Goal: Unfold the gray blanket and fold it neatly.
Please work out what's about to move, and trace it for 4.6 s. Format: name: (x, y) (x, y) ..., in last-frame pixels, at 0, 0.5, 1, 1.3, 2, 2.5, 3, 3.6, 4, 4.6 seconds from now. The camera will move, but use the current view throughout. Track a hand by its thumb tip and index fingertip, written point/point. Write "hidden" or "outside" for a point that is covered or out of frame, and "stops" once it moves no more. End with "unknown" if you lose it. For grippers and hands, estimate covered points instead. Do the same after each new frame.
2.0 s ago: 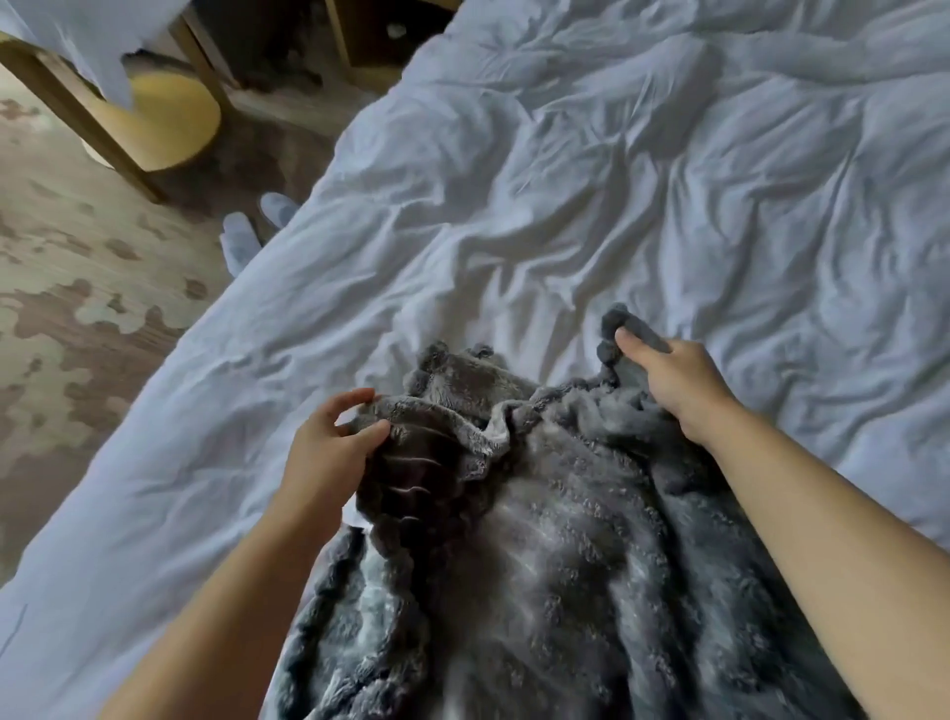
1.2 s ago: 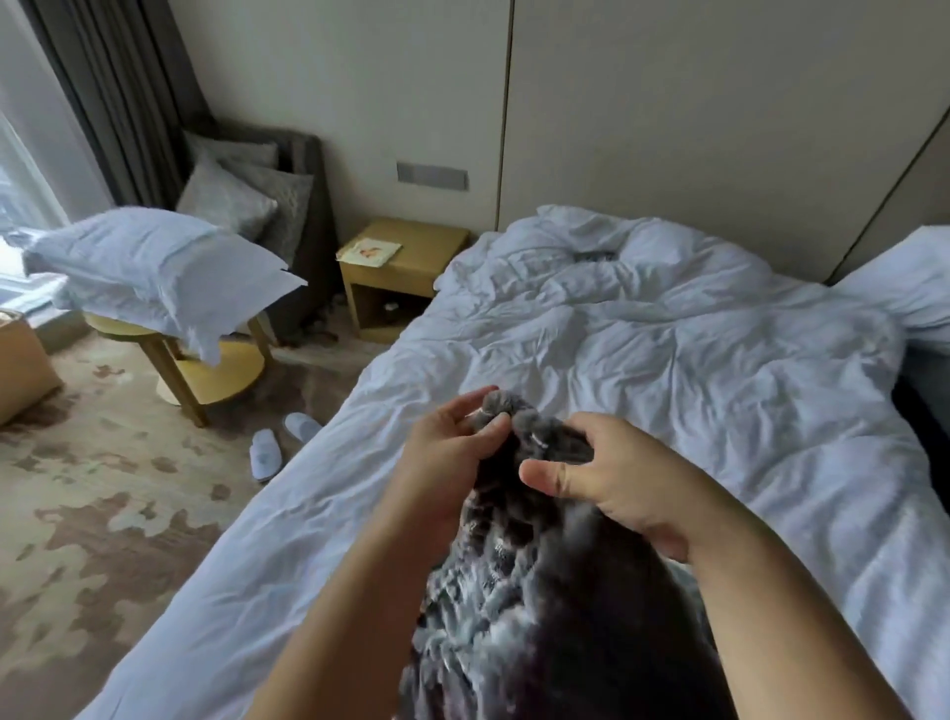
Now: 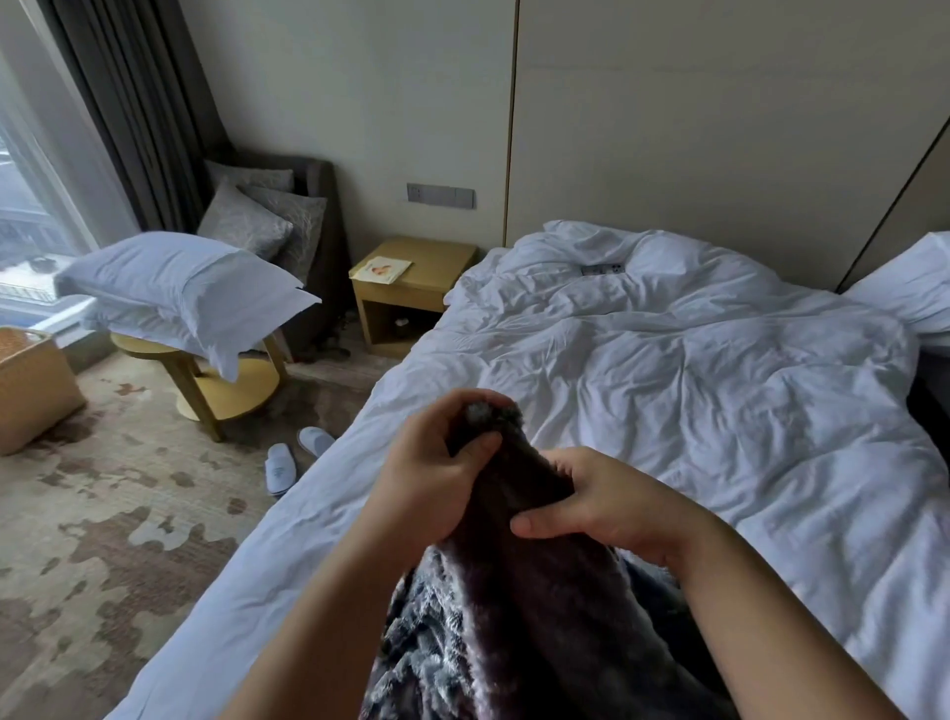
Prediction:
gray ribbed blanket: (534, 624) (489, 568) (551, 524) (558, 622) (827, 392) (744, 510) outside outside outside (639, 358)
left hand: (488, 437)/(511, 406) (284, 333)/(291, 300) (596, 358)/(579, 271) (532, 397)/(558, 389) (478, 85)/(457, 43) (593, 248)/(587, 237) (492, 560)/(464, 528) (448, 707)/(449, 689) outside (575, 230)/(572, 259)
right hand: (511, 527)/(505, 503) (645, 597)/(629, 573) (574, 345)/(558, 325) (618, 520)/(622, 491) outside outside outside outside outside (819, 252)/(792, 265)

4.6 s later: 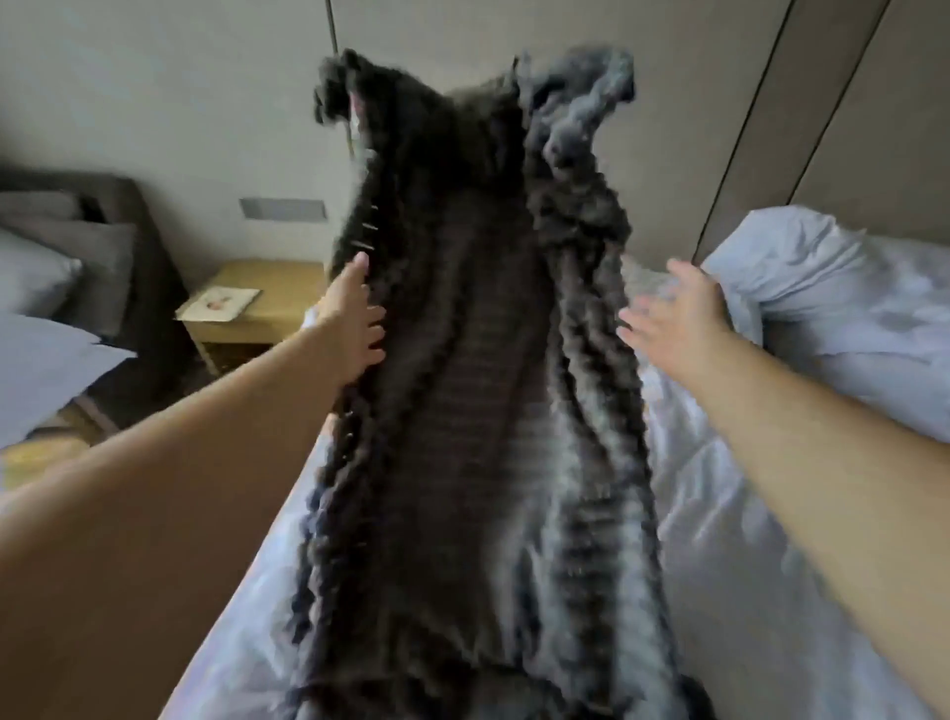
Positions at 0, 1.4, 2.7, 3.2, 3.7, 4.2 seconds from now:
gray ribbed blanket: (482, 416) outside outside outside outside hidden
left hand: (368, 258)/(385, 293) (327, 717)/outside outside outside outside unknown
right hand: (661, 260)/(636, 276) (676, 673)/(723, 654) outside outside outside unknown

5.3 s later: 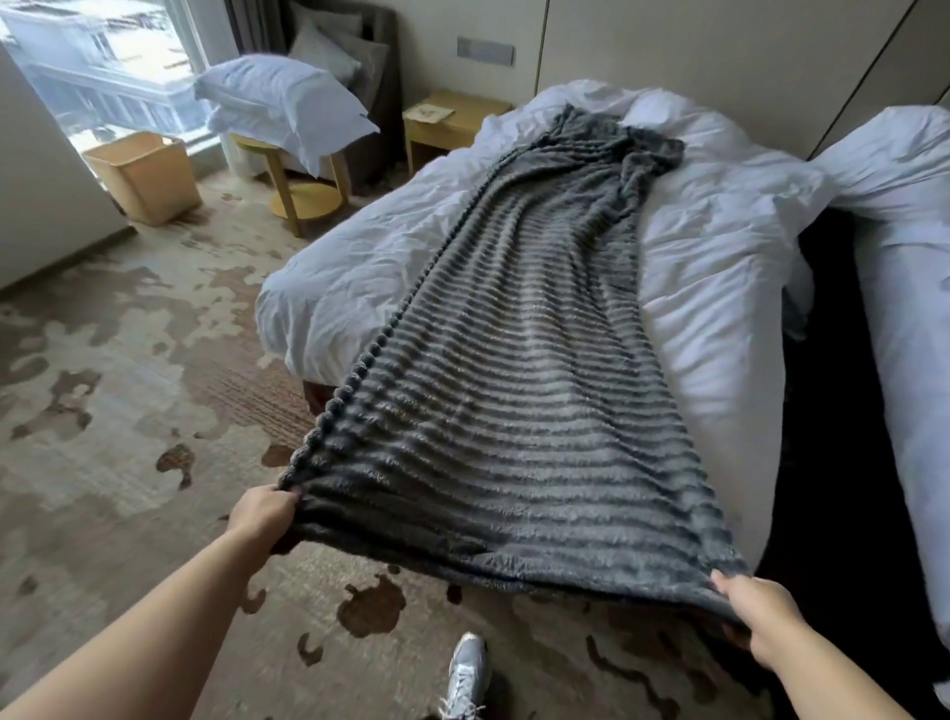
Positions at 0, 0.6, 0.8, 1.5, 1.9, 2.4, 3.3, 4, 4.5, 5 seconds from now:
gray ribbed blanket: (527, 371) (535, 357) (505, 418) (466, 444) (451, 419) (501, 337) (535, 322) (533, 351) (529, 293) (502, 369)
left hand: (297, 493)/(299, 511) (191, 471)/(201, 481) (161, 509)/(167, 514) (155, 560)/(155, 555) (170, 517)/(180, 507) (323, 358)/(318, 345) (405, 395)/(402, 407) (409, 390)/(417, 396) (360, 318)/(355, 336) (302, 406)/(295, 423)
right hand: (714, 573)/(736, 586) (836, 587)/(840, 596) (764, 696)/(777, 715) outside (708, 709)/(723, 669) (700, 446)/(698, 437) (623, 450)/(623, 446) (623, 485)/(616, 492) (674, 413)/(684, 430) (660, 555)/(669, 573)

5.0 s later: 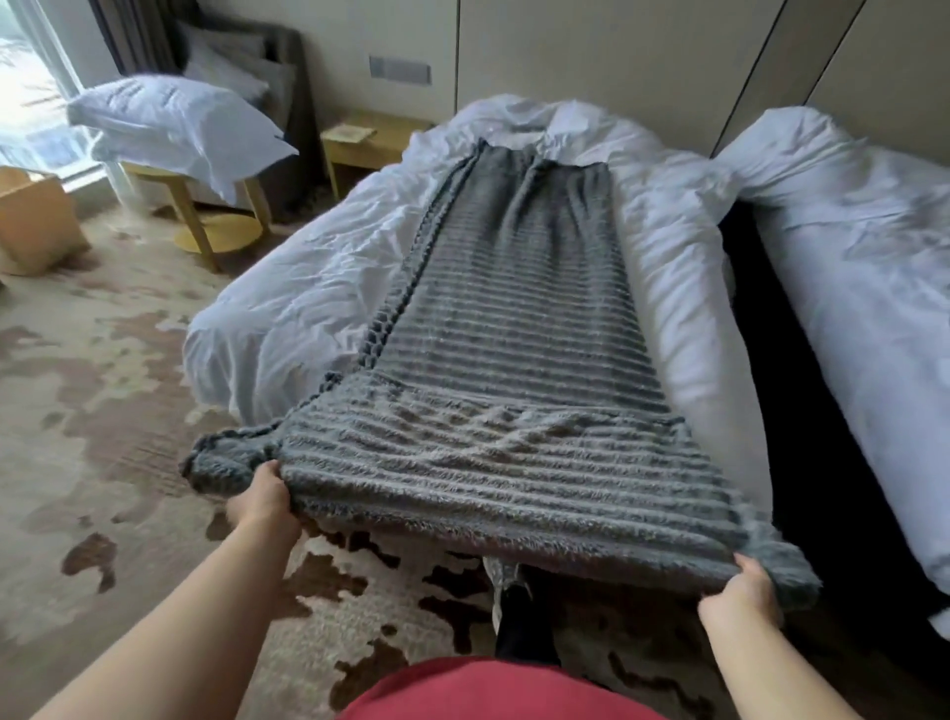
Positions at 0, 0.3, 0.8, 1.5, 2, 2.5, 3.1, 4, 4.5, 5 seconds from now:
gray ribbed blanket: (512, 379) (515, 385) (517, 310) (524, 290) (524, 290) (528, 316) (524, 274) (521, 254) (518, 263) (516, 271)
left hand: (284, 459)/(273, 482) (298, 461)/(304, 476) (336, 346)/(341, 350) (402, 353)/(400, 363) (395, 428)/(392, 439) (399, 372)/(411, 397) (403, 330)/(414, 334) (387, 278)/(399, 276) unknown
right hand: (730, 554)/(738, 571) (730, 535)/(736, 561) (734, 403)/(745, 421) (636, 371)/(632, 375) (629, 452)/(625, 451) (629, 403)/(617, 419) (636, 370)/(630, 380) (664, 329)/(666, 354) unknown

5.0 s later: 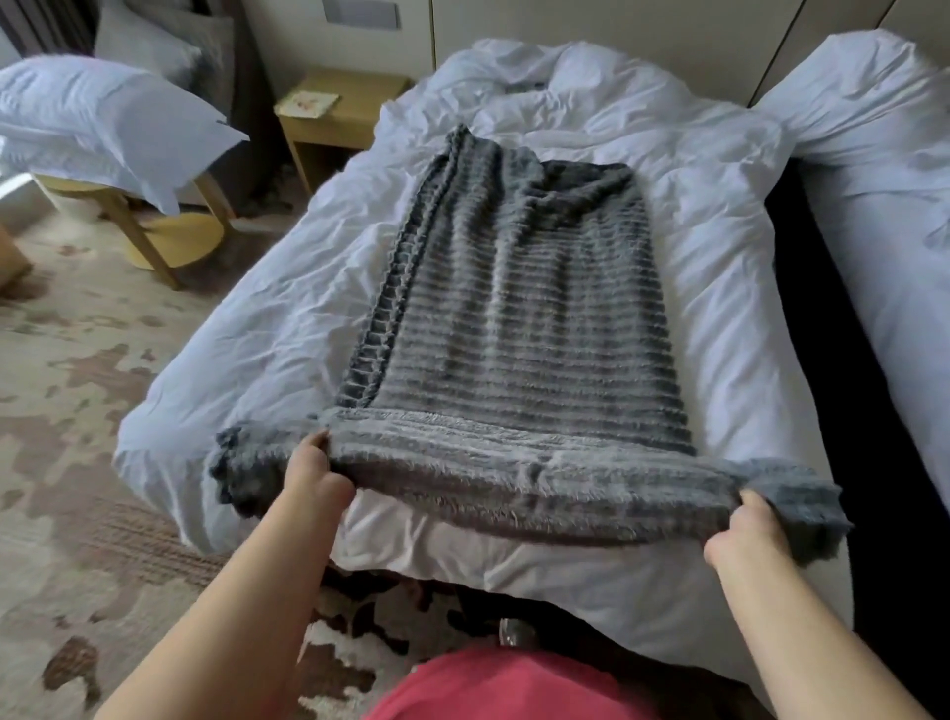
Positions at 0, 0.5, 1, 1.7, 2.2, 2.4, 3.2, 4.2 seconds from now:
gray ribbed blanket: (522, 364) (525, 291) (525, 291) (528, 288) (524, 306) (516, 352) (479, 440) (515, 308)
left hand: (342, 421)/(360, 421) (369, 412)/(375, 416) (411, 412)/(411, 428) (397, 379)/(396, 392) (370, 400)/(368, 402) (341, 455)/(344, 459) (290, 513)/(289, 527) (405, 362)/(411, 375)
right hand: (731, 485)/(730, 498) (685, 467)/(672, 467) (650, 452)/(641, 456) (649, 408)/(633, 412) (682, 433)/(686, 415) (699, 494)/(689, 483) (664, 615)/(650, 604) (620, 407)/(621, 436)

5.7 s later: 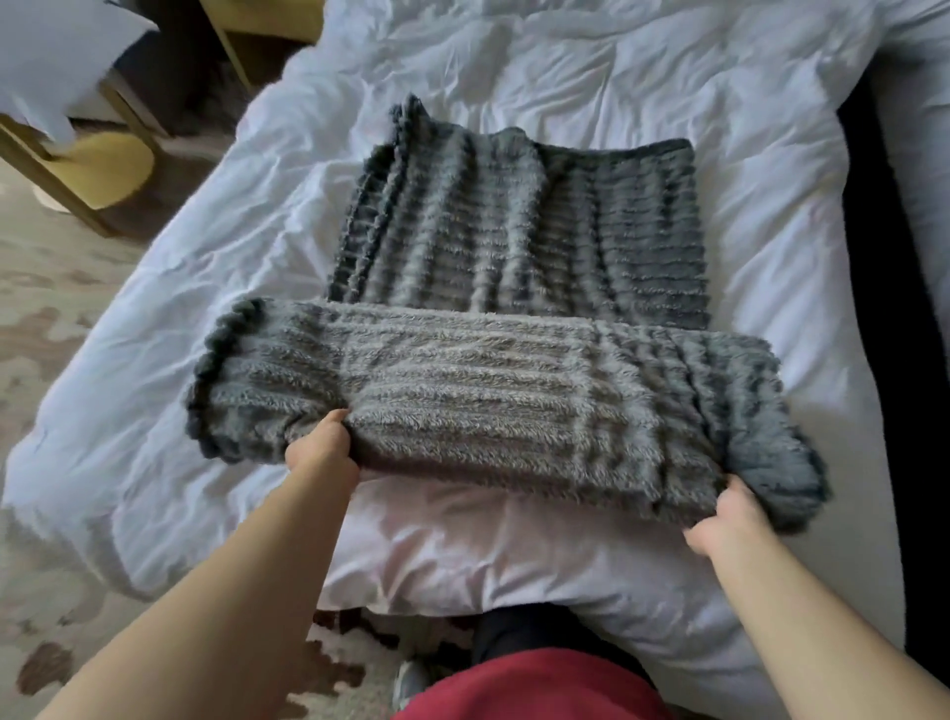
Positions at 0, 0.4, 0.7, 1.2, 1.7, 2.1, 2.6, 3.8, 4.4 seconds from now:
gray ribbed blanket: (512, 334) (476, 475) (441, 612) (453, 549) (496, 368) (504, 359) (483, 350) (393, 342) (503, 373)

